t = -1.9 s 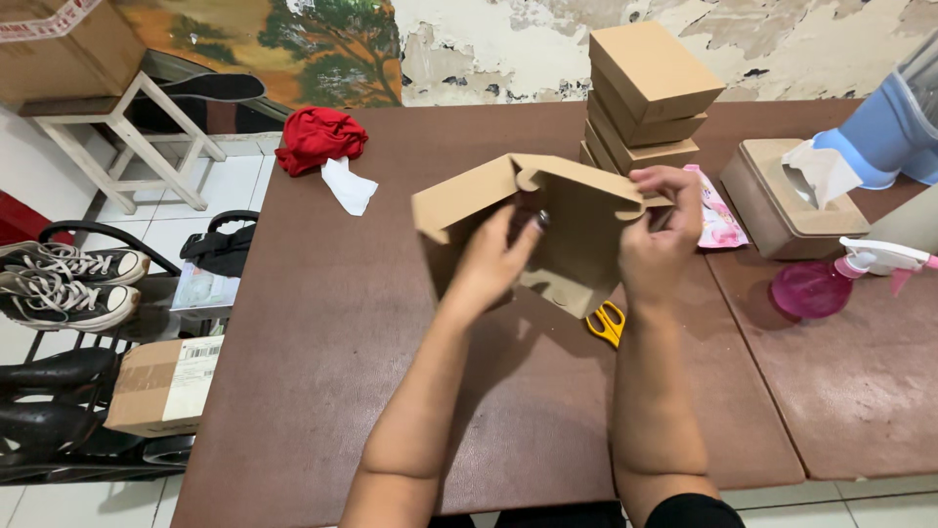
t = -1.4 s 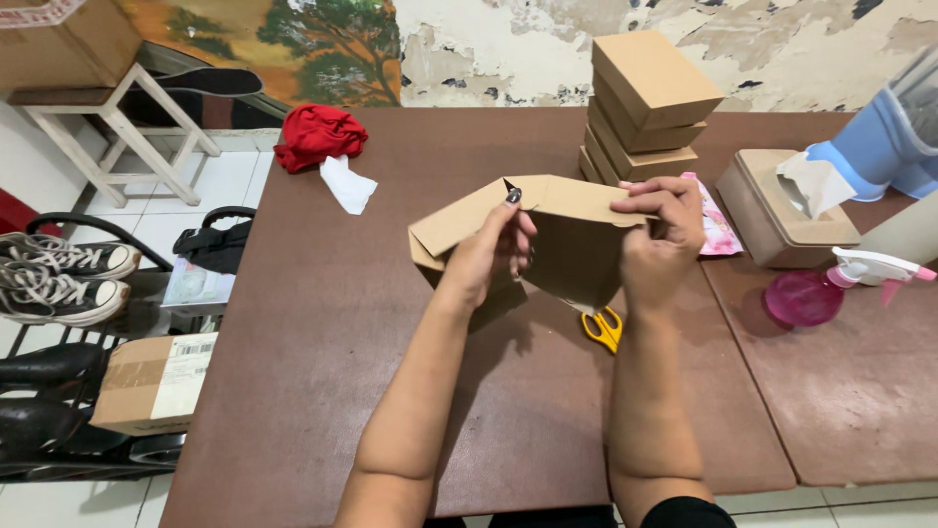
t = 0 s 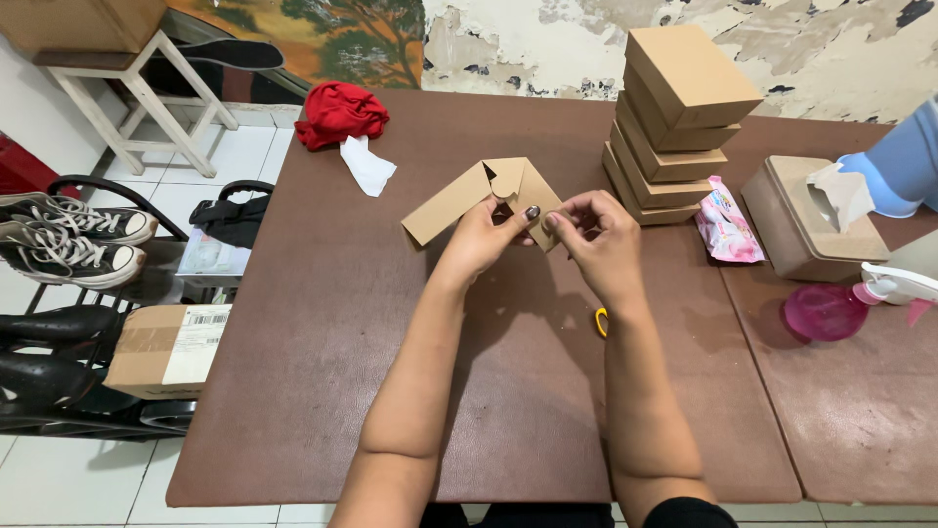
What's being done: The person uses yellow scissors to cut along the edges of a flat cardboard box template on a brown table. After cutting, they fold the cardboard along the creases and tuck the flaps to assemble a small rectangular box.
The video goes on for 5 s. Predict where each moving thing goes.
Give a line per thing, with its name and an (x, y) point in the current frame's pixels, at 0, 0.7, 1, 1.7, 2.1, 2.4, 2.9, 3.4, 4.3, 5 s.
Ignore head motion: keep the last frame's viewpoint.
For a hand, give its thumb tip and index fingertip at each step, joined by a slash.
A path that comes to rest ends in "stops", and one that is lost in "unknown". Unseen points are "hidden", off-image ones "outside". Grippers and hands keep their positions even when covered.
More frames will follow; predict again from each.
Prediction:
brown cardboard box with hinged lid: (491, 208) (482, 206) (487, 210) (498, 229) (492, 233) (490, 235) (487, 234) (494, 238) (542, 260) (513, 252)
left hand: (531, 211)/(527, 206) (529, 208)/(527, 202) (530, 212)/(527, 204) (527, 241)/(526, 248) (524, 234)/(520, 238) (514, 226)/(520, 227) (512, 219)/(514, 229) (525, 237)/(530, 229) (572, 261)/(562, 233) (554, 212)/(555, 206)
right hand: (551, 217)/(562, 214) (552, 208)/(567, 203) (550, 212)/(556, 210) (540, 248)/(538, 205) (554, 237)/(537, 207) (543, 231)/(531, 223) (536, 231)/(525, 227) (540, 259)/(547, 239) (577, 222)/(605, 197) (575, 213)/(584, 211)

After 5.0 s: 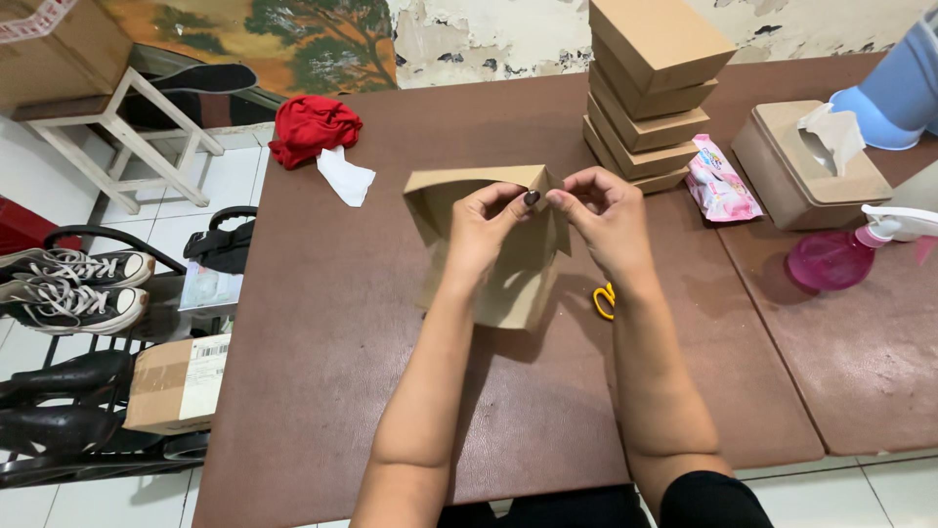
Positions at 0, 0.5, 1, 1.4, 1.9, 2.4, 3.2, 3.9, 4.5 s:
brown cardboard box with hinged lid: (495, 243) (484, 235) (471, 223) (484, 232) (478, 214) (528, 184) (508, 186) (532, 230) (516, 241)
left hand: (531, 197)/(531, 190) (531, 204)/(535, 188) (522, 205)/(523, 188) (525, 198)/(527, 184) (492, 175)/(496, 169) (446, 173)/(421, 157) (455, 166)/(449, 187) (511, 202)/(509, 171) (479, 192)/(493, 197)
right hand: (552, 195)/(561, 191) (554, 195)/(553, 184) (543, 209)/(536, 188) (546, 199)/(549, 188) (514, 242)/(522, 184) (615, 194)/(600, 160) (578, 177)/(649, 116) (551, 202)/(528, 184) (528, 205)/(528, 193)

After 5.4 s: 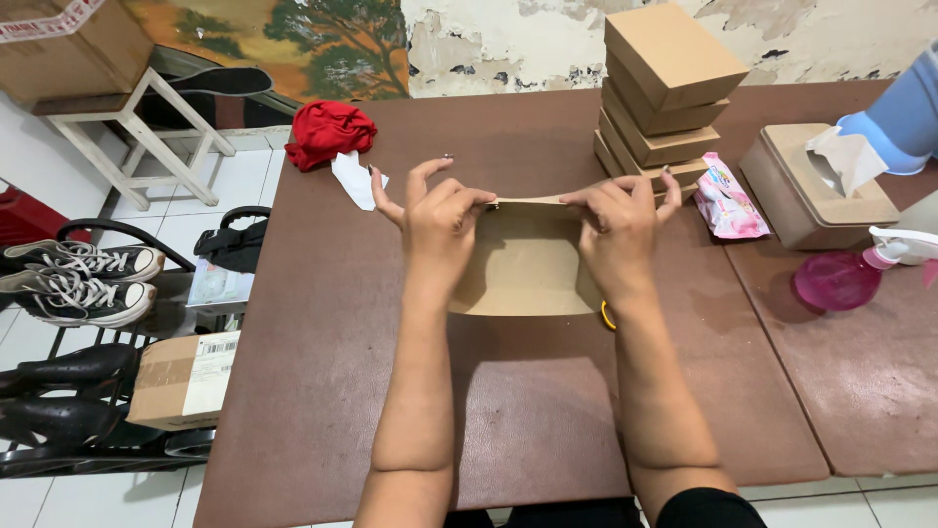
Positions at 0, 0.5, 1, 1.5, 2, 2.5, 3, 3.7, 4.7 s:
brown cardboard box with hinged lid: (525, 252) (522, 246) (518, 231) (559, 198) (590, 130) (576, 125) (525, 158) (534, 157) (532, 170)
left hand: (479, 205)/(490, 202) (470, 200)/(482, 198) (447, 190)/(457, 196) (482, 205)/(493, 185) (483, 191)/(414, 162) (525, 214)/(491, 145) (527, 217)/(503, 156) (533, 232)/(536, 167) (527, 233)/(542, 191)
right hand: (581, 206)/(566, 202) (587, 204)/(580, 200) (625, 173)/(663, 135) (645, 180)/(651, 140) (698, 166)/(691, 139) (609, 210)/(669, 137) (560, 247)/(558, 180) (560, 244)/(566, 173) (559, 237)/(570, 167)

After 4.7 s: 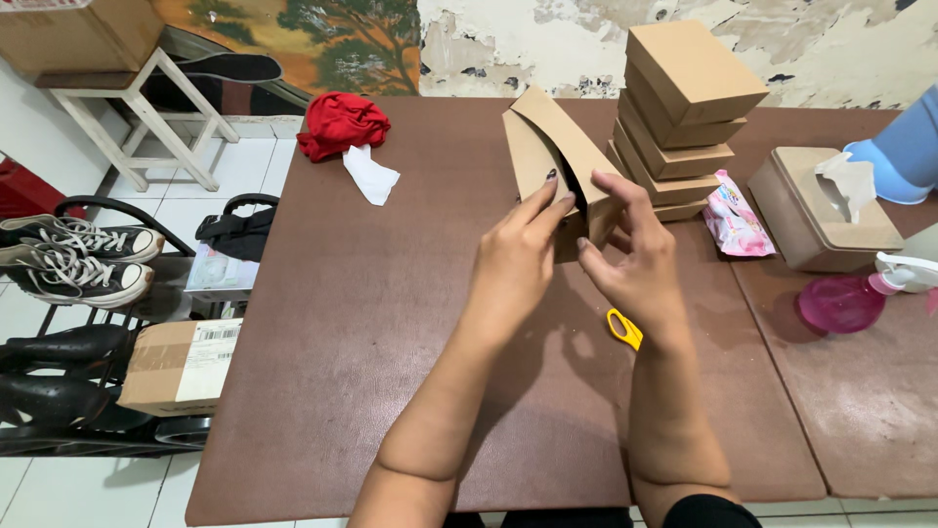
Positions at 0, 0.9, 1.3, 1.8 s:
brown cardboard box with hinged lid: (560, 173) (564, 158) (526, 163) (708, 49)
left hand: (548, 236)/(569, 195) (560, 227)/(520, 158) (489, 183)/(407, 142) (476, 216)/(445, 160)
right hand: (582, 242)/(600, 173) (573, 228)/(611, 174) (545, 242)/(524, 220) (729, 127)/(728, 75)

